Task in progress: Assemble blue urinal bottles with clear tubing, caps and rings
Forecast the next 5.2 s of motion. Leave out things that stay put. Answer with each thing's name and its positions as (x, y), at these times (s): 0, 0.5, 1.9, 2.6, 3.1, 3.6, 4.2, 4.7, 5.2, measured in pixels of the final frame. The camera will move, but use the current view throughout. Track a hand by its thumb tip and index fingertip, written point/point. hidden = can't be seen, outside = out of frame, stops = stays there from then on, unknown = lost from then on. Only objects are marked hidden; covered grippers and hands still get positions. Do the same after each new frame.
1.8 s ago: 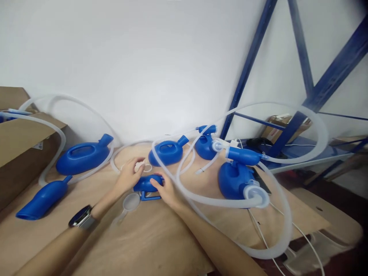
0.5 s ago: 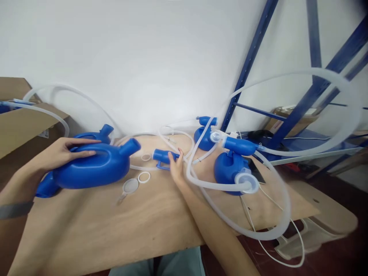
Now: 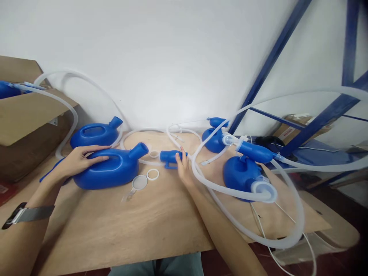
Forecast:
blue urinal bottle: (108, 169) (113, 168) (107, 170) (109, 172) (104, 179) (101, 178) (107, 174) (99, 169) (100, 168)
blue funnel cup with handle: (171, 158) (165, 157) (153, 152) stops
white plastic ring: (152, 175) (152, 175) (146, 151) hidden hidden hidden (148, 161) (139, 150) (139, 150)
left hand: (110, 155)/(111, 146) (107, 157)/(112, 151) (109, 158)/(114, 150) (111, 161)/(112, 155) (112, 163)/(116, 157) (112, 165)/(118, 159) (112, 160)/(114, 156) (103, 155)/(103, 154) (103, 154)/(103, 153)
right hand: (178, 154)/(182, 148) (172, 159)/(173, 152) (143, 154)/(146, 144) (123, 179)/(122, 155) (119, 190)/(106, 181) (123, 201)/(105, 193) (149, 141)/(146, 142) (148, 162)/(149, 155) unknown

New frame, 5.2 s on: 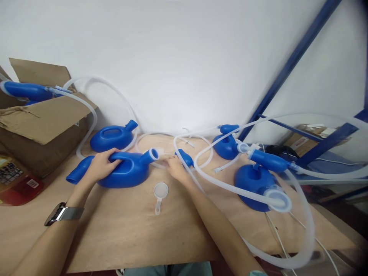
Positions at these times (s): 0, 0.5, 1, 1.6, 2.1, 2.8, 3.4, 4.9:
blue funnel cup with handle: (185, 158) (185, 158) (196, 144) hidden (227, 145) (184, 158) (171, 173) (189, 134)
clear cap with strap: (161, 191) (161, 191) (158, 203) (155, 120) (165, 137) (141, 149) (147, 160) (165, 129)
left hand: (122, 156)/(121, 155) (116, 158)/(120, 148) (168, 196)/(173, 183) (160, 127)/(138, 133) (176, 138)/(174, 127) (134, 104)/(169, 123) (137, 137)/(179, 129) (164, 126)/(169, 132)

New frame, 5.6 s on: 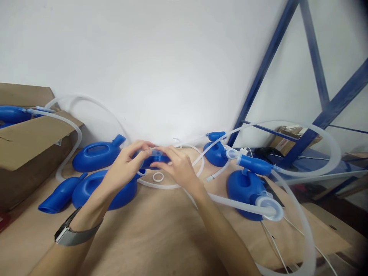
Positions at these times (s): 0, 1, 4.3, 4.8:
blue funnel cup with handle: (155, 159) (158, 163) (170, 169) (170, 169)
left hand: (150, 149)/(149, 156) (154, 156)/(157, 160) (144, 229)/(170, 204) unknown
right hand: (151, 165)/(153, 149) (158, 158)/(156, 156) (163, 154)/(164, 155) (176, 158)/(180, 149)

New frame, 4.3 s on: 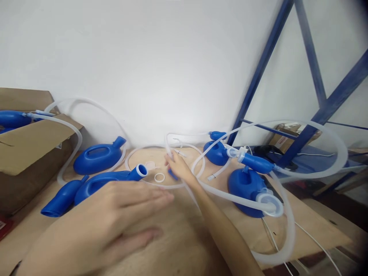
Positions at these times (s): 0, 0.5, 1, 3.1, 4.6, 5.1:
blue urinal bottle: (106, 184) (104, 189) (104, 190) (111, 195) (113, 195) (114, 195)
white plastic ring: (142, 170) (137, 167) (135, 166) (145, 167) hidden hidden
clear tubing with connector: (167, 187) (168, 186) (166, 187) (169, 189) (173, 214) (174, 228)
right hand: (165, 154)/(166, 156) (178, 159)/(181, 150) (178, 166)/(173, 159) (188, 147)/(184, 144) (157, 163)/(161, 153) (147, 177)/(144, 165)

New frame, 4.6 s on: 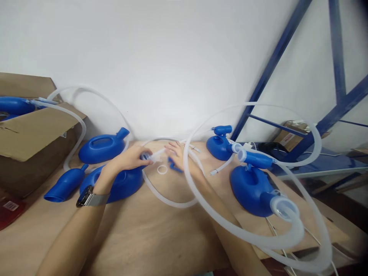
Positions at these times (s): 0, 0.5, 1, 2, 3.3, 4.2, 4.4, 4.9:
clear tubing with connector: (175, 205) (176, 217) (178, 220) (178, 226) (179, 224) stops
left hand: (152, 162)/(152, 155) (149, 172)/(149, 159) (147, 175)/(150, 157) (148, 171)/(151, 153) (135, 164)/(135, 167) (139, 167)/(134, 165) (139, 167)/(134, 163) (140, 164)/(139, 166)
right hand: (161, 155)/(164, 146) (151, 168)/(148, 157) (149, 172)/(147, 154) (147, 168)/(146, 160) (146, 165)/(143, 156) (149, 171)/(142, 154) (149, 170)/(140, 156) (149, 171)/(143, 157)

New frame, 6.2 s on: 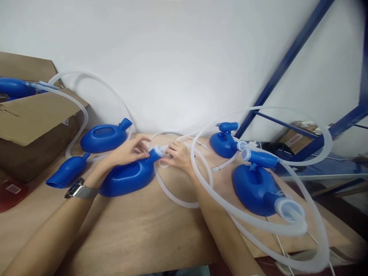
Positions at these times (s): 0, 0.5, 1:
blue urinal bottle: (128, 176) (129, 176) (119, 172)
clear tubing with connector: (184, 204) (184, 201) (170, 187)
left hand: (150, 155)/(151, 143) (153, 158)/(157, 146) (140, 150)/(142, 136)
right hand: (159, 161)/(166, 154) (158, 159)/(161, 151) (160, 169)/(159, 159)

